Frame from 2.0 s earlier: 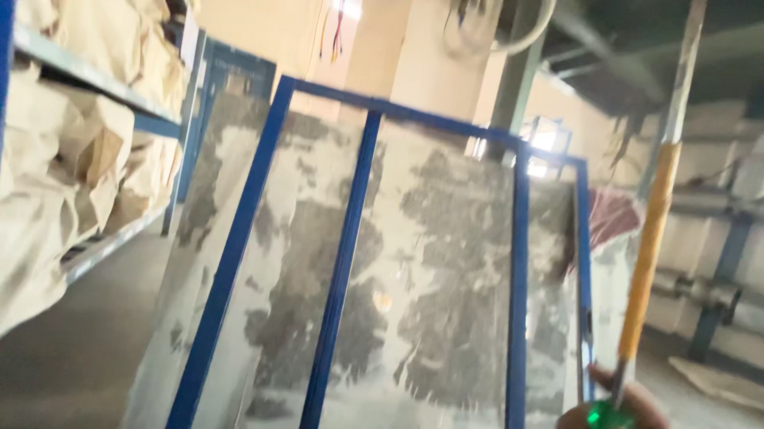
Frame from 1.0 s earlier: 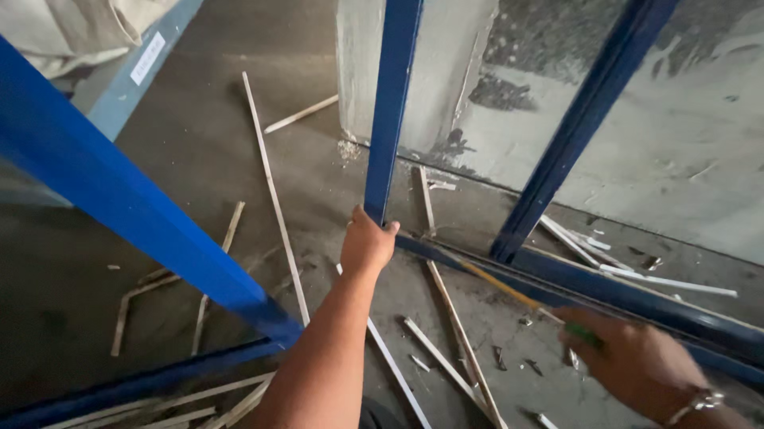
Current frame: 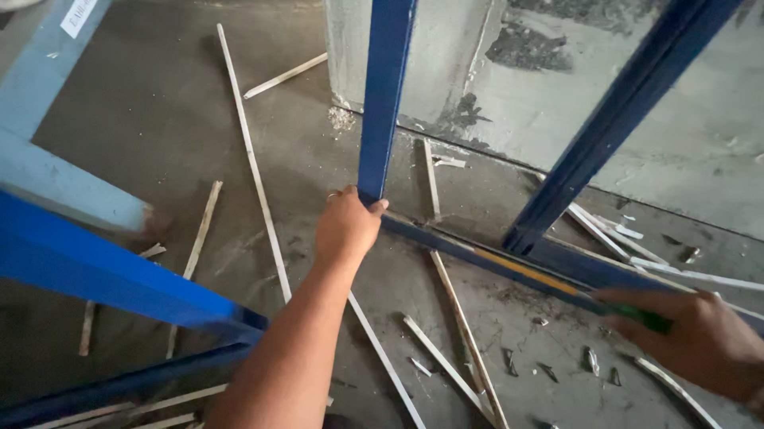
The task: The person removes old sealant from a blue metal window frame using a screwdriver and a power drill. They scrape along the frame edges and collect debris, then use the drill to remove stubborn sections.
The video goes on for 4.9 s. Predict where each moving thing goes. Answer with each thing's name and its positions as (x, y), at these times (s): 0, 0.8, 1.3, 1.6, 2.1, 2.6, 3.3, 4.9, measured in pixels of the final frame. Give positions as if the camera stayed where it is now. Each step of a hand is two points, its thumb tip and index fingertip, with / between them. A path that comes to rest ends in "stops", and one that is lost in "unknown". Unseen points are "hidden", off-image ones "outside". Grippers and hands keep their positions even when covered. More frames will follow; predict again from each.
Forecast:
screwdriver with green handle and yellow shaft: (552, 281) (526, 272) (514, 256) (500, 247) (499, 252) (501, 242) (491, 253) hidden
blue metal window frame: (382, 101) (380, 95) (373, 89) (369, 88) (372, 85) (379, 74) (385, 75) hidden
left hand: (384, 201)/(358, 198) (384, 201)/(360, 198) (383, 186)/(363, 205) (381, 185)/(361, 206) (382, 185)/(359, 205) (385, 181)/(362, 197) (388, 186)/(360, 205) unknown
right hand: (610, 327)/(597, 299) (574, 310)/(558, 278) (557, 287)/(542, 258) (567, 285)/(542, 261) (543, 286)/(533, 261) (535, 267)/(531, 250) (529, 283)/(524, 259) unknown

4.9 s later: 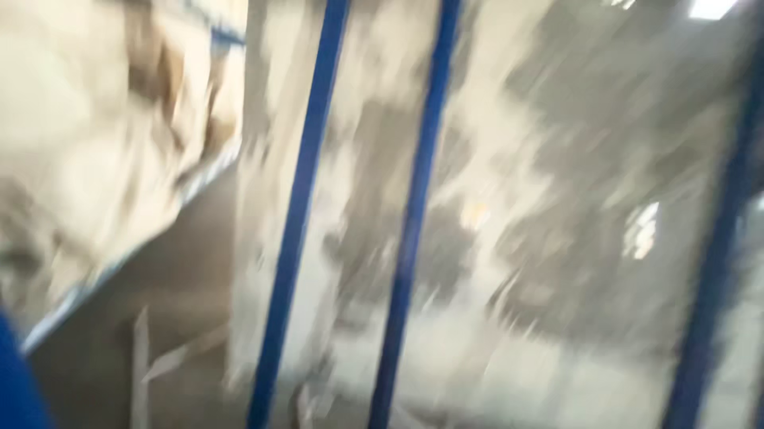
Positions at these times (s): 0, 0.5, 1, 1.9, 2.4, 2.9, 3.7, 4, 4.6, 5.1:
screwdriver with green handle and yellow shaft: hidden outside (651, 312) outside outside outside stops
blue metal window frame: hidden hidden (298, 217) (270, 359) (268, 362) (261, 382) (270, 355) (277, 339) (280, 340) (277, 347)

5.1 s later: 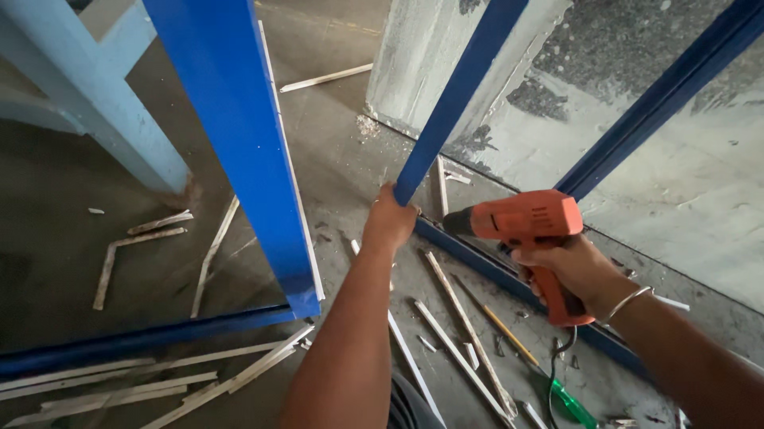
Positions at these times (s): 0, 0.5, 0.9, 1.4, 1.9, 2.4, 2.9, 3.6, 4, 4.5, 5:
screwdriver with green handle and yellow shaft: (526, 355) (526, 355) (526, 355) (526, 355) (526, 355) (509, 344) (495, 308) (398, 148) (393, 146) (433, 145) (559, 329)
orange corded power drill: (535, 229) (488, 178) (483, 177) (487, 177) (477, 182) (458, 179) (495, 179) (510, 183) (510, 183) (508, 182) (504, 177)
left hand: (415, 207)/(389, 181) (400, 201)/(396, 183) (395, 204)/(395, 185) (396, 206)/(393, 183) (425, 260)/(421, 253) (544, 374)/(538, 373) (466, 318)/(476, 318) (310, 98)/(341, 121) (318, 97)/(348, 120) (395, 121)/(394, 128) (574, 383)/(553, 363)
right hand: (515, 257)/(514, 251) (498, 212)/(501, 211) (495, 209)/(492, 206) (495, 209)/(494, 208) (483, 216)/(488, 218) (472, 215)/(474, 217) (492, 212)/(487, 208) (507, 219)/(497, 220) (508, 221)/(500, 221) (506, 218)/(497, 215) (502, 213)/(494, 213)

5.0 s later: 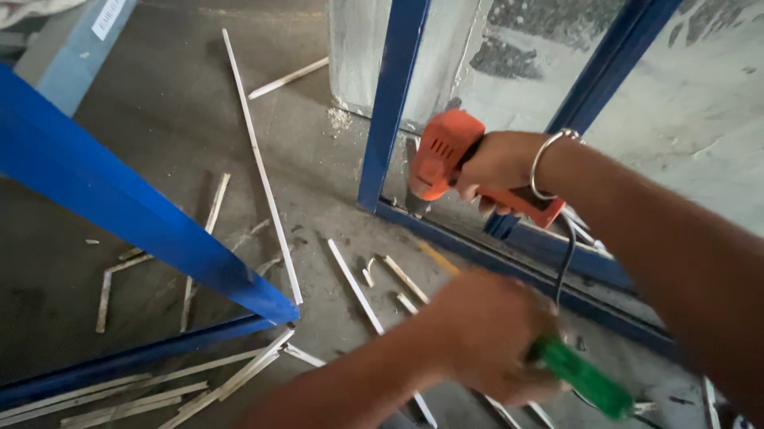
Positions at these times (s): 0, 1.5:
screwdriver with green handle and yellow shaft: (507, 324) (523, 240)
orange corded power drill: (457, 157) (443, 152)
left hand: (545, 377)/(525, 356) (585, 272)/(562, 246)

